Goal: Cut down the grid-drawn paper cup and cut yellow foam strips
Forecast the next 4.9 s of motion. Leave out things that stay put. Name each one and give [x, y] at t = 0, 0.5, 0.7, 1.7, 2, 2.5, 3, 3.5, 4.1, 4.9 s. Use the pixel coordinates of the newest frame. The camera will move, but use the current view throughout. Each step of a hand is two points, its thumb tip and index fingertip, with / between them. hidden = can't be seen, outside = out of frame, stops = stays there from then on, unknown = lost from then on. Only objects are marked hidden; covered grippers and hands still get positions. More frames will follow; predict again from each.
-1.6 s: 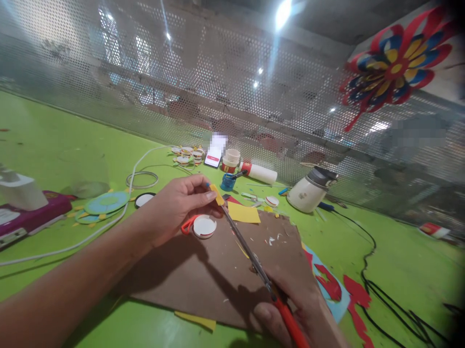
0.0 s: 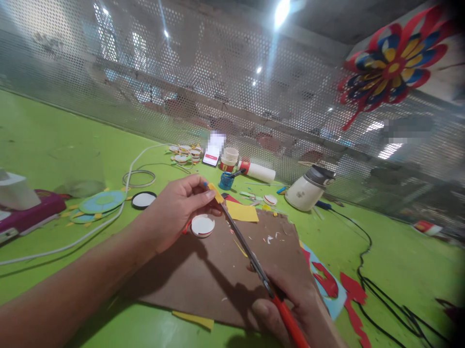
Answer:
right hand: [250, 304]/[250, 267] [249, 301]/[248, 273] [248, 300]/[247, 281] [248, 298]/[246, 295] [248, 299]/[246, 291] [252, 299]/[247, 283] [258, 305]/[252, 315] [256, 307]/[252, 309] [255, 310]/[249, 306] [258, 295]/[253, 296]

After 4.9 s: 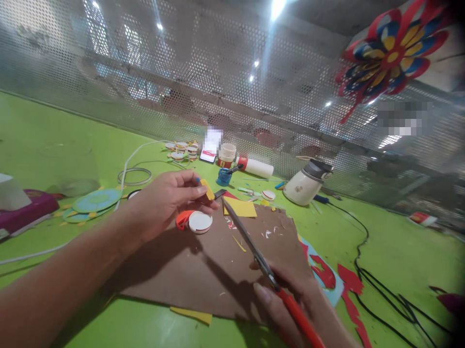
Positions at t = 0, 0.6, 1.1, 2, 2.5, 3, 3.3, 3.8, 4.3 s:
left hand: [211, 190]/[205, 192] [218, 190]/[215, 193] [221, 190]/[217, 195] [220, 191]/[219, 195] [218, 191]/[219, 194] [219, 192]/[219, 196] [215, 190]/[214, 193] [221, 194]/[214, 196] [220, 198]/[212, 199]
right hand: [256, 288]/[251, 289] [253, 294]/[246, 284] [254, 295]/[245, 279] [254, 296]/[243, 278] [253, 296]/[245, 278] [254, 299]/[247, 285] [252, 298]/[246, 289] [254, 302]/[245, 282] [254, 305]/[250, 298]

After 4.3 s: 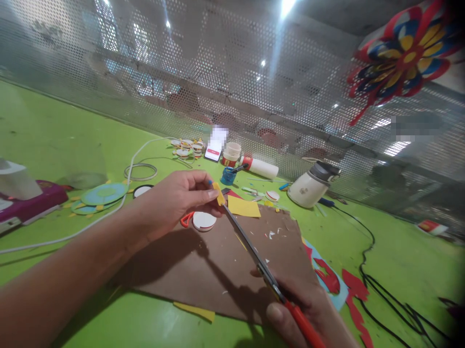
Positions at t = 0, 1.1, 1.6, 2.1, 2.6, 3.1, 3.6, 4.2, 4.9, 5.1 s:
red-handled scissors: [270, 280] [270, 282] [270, 282] [270, 283] [270, 282] [270, 284] [269, 292] [273, 277] stops
right hand: [258, 306]/[253, 298] [258, 309]/[256, 310] [265, 312]/[254, 294] [263, 309]/[255, 306] [261, 309]/[249, 293] [261, 310]/[263, 317] [259, 330]/[250, 298] [264, 300]/[253, 280] stops

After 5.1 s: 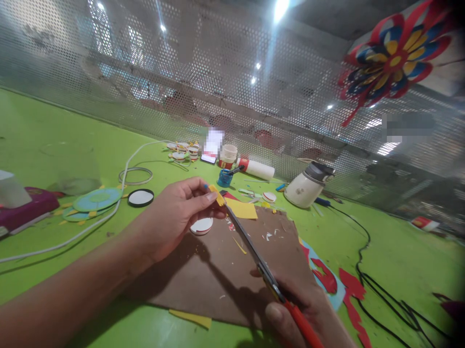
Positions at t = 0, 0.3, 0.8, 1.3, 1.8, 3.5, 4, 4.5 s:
left hand: [222, 195]/[218, 199] [227, 195]/[221, 197] [223, 193]/[223, 197] [222, 194]/[222, 198] [221, 194]/[220, 198] [232, 200]/[220, 203] stops

